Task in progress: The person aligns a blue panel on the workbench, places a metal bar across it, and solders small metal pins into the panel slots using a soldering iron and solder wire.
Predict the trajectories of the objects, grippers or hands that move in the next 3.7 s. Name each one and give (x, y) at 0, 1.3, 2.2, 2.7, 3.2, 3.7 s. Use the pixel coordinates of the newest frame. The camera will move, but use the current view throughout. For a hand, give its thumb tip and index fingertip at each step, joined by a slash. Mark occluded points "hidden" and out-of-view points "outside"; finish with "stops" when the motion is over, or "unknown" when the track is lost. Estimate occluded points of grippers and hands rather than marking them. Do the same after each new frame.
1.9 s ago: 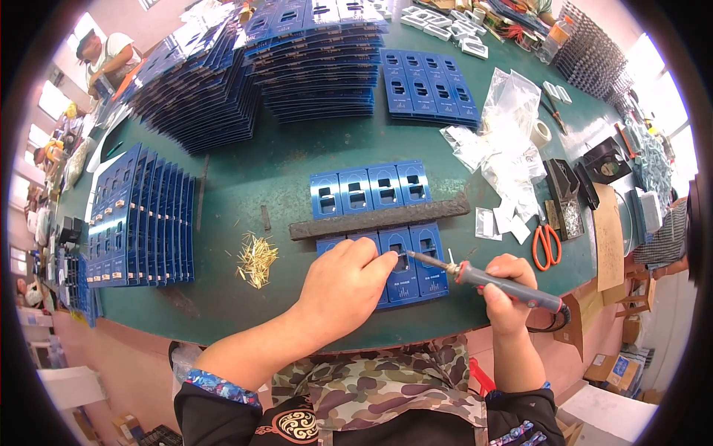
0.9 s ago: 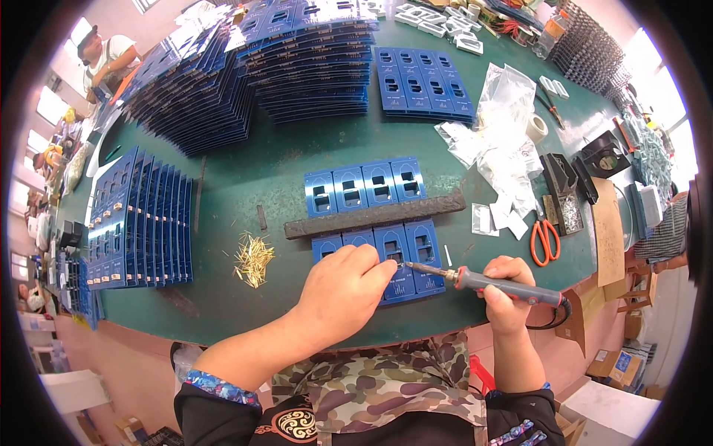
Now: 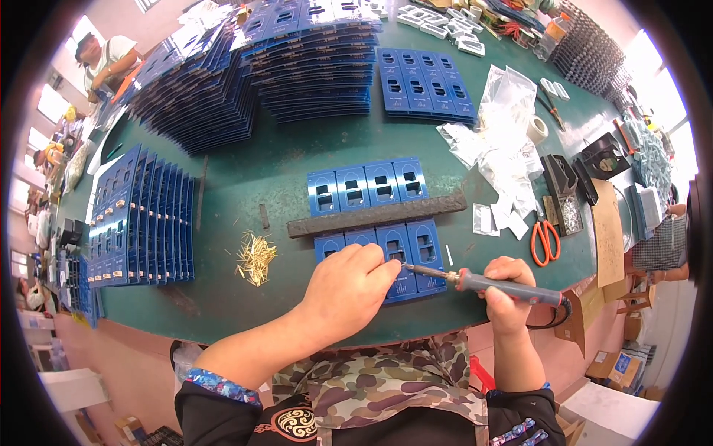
grey and red soldering iron: (486, 284) (459, 272) (505, 225) hidden hidden hidden
thin solder wire: (403, 264) (359, 254) hidden hidden hidden hidden
left hand: (389, 279)/(393, 269) (344, 268)/(347, 259) (174, 342)/(175, 325) unknown
right hand: (480, 292)/(487, 280) (452, 277)/(455, 264) (511, 237)/(504, 219) (483, 201)/(466, 189) unknown

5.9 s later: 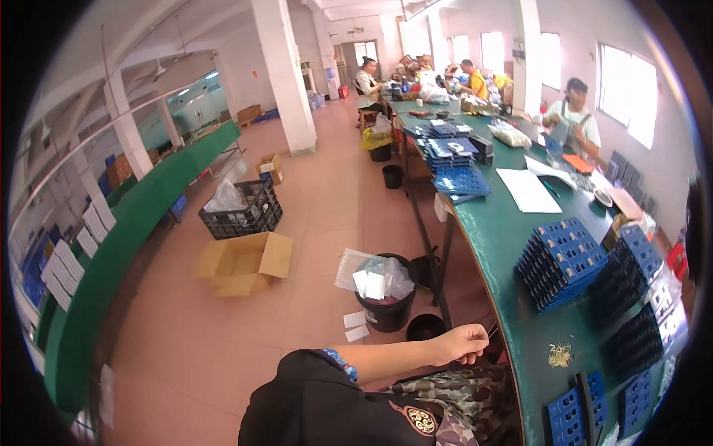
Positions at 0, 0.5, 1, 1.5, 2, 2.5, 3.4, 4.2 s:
grey and red soldering iron: hidden hidden outside outside outside outside (538, 433) outside
thin solder wire: (492, 332) hidden hidden hidden hidden hidden hidden (555, 403)
left hand: (481, 342)/(480, 344) (532, 384)/(532, 381) (519, 410)/(522, 409) outside outside outside (520, 412)/(516, 412) (548, 396)/(554, 396)

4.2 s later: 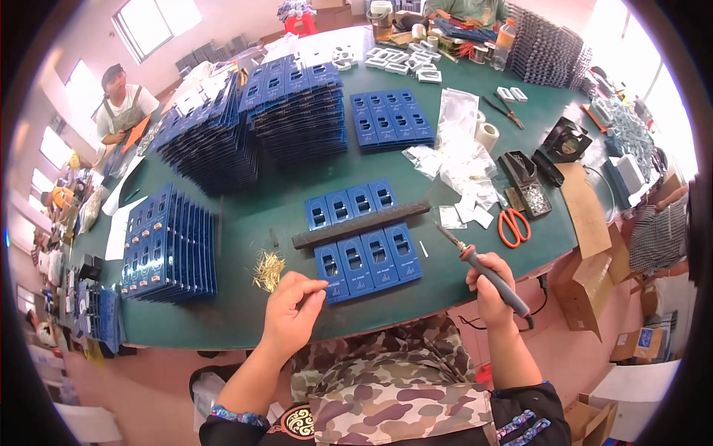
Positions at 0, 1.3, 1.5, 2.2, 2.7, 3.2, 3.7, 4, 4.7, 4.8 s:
grey and red soldering iron: (485, 271) (439, 290) (451, 278) (478, 256) (474, 258) (495, 243) (492, 242) (490, 241) (472, 257) (471, 258)
thin solder wire: (334, 284) (411, 308) (382, 295) (341, 276) (343, 270) hidden hidden hidden (327, 269) (330, 269)
left hand: (321, 296)/(324, 287) (398, 320)/(402, 309) (364, 309)/(368, 301) (329, 290)/(332, 280) (331, 286)/(332, 277) (341, 280)/(339, 273) (341, 275)/(340, 267) (341, 275)/(338, 269) (315, 281)/(316, 274) (317, 282)/(319, 274)
right hand: (479, 280)/(477, 257) (423, 304)/(432, 280) (442, 292)/(449, 270) (479, 262)/(476, 245) (474, 264)/(472, 247) (496, 249)/(490, 231) (483, 244)/(484, 237) (480, 243)/(481, 238) (476, 261)/(475, 247) (474, 262)/(474, 248)

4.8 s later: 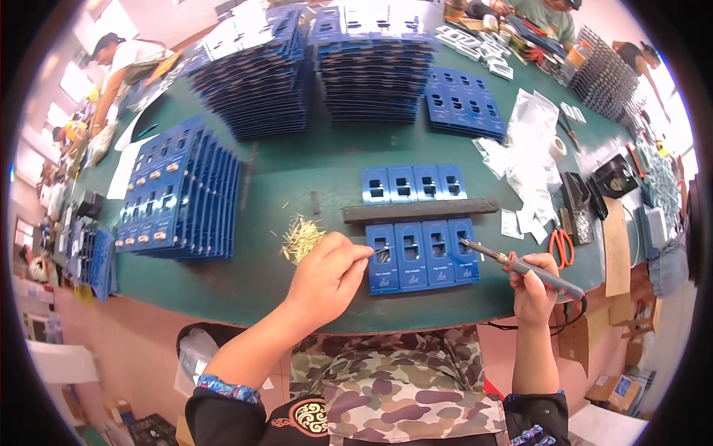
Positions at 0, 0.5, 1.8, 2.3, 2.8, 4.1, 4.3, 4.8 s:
grey and red soldering iron: (525, 269) (526, 264) (489, 274) (489, 274) (488, 275) (492, 281) stops
thin solder wire: (380, 251) (401, 254) (405, 250) (405, 251) (406, 251) (411, 260) stops
left hand: (362, 263)/(366, 254) (380, 266)/(388, 256) (385, 265)/(394, 253) (385, 267)/(396, 254) (386, 266)/(397, 253) (389, 278)/(402, 263) stops
right hand: (528, 274)/(528, 259) (530, 271)/(531, 257) (483, 281)/(484, 267) (481, 281)/(483, 266) (480, 281)/(484, 268) (487, 286)/(489, 274) stops

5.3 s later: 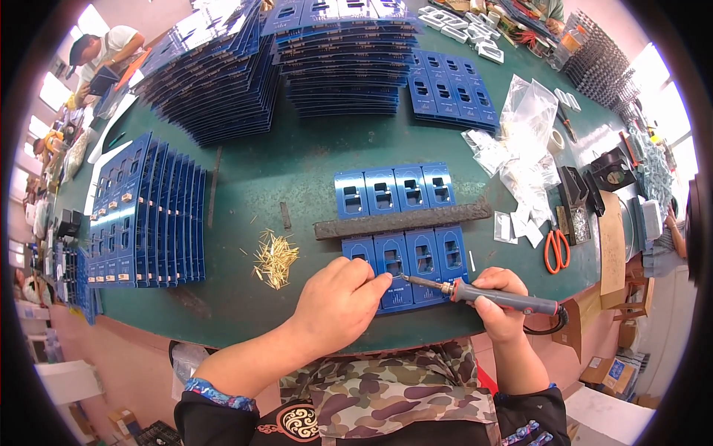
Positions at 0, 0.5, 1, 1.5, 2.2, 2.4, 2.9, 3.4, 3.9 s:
grey and red soldering iron: (482, 294) (481, 289) (456, 280) (454, 279) (455, 282) (454, 282) (453, 282) (469, 280) (453, 285)
thin solder wire: (397, 275) (362, 267) stops
left hand: (372, 295)/(389, 282) (343, 284)/(350, 272) (349, 279)/(354, 267) (350, 278)/(355, 267) (352, 282)/(356, 270) (351, 281)/(356, 269) (351, 281)/(356, 269) (352, 281)/(353, 273) (356, 277)/(355, 270)
right hand: (475, 300)/(476, 287) (476, 295)/(478, 279) (447, 289)/(450, 272) (444, 288)/(449, 272) (445, 291)/(449, 273) (445, 291)/(448, 273) (444, 291)/(447, 274) (460, 287)/(462, 271) (442, 293)/(448, 276)

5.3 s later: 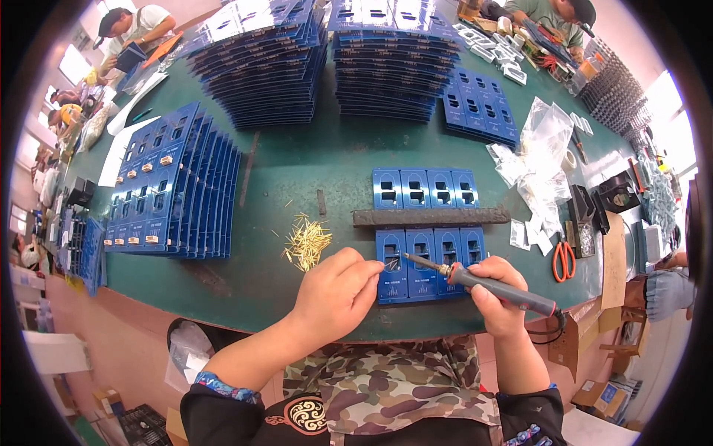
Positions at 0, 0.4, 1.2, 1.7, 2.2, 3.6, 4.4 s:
grey and red soldering iron: (479, 283) (476, 279) (478, 285) (477, 287) (479, 287) (471, 299) (509, 223)
thin solder wire: (390, 263) (391, 257) (393, 267) (394, 270) (395, 270) hidden (322, 297)
left hand: (372, 277)/(378, 268) (375, 272)/(381, 263) (378, 279)/(384, 270) (378, 281)/(385, 273) (379, 283)/(386, 273) (442, 325)/(445, 314) (350, 229)/(346, 223)
right hand: (470, 291)/(471, 271) (466, 284)/(467, 268) (471, 292)/(470, 275) (469, 294)/(469, 278) (470, 295)/(470, 279) (456, 307)/(467, 286) (503, 232)/(501, 208)

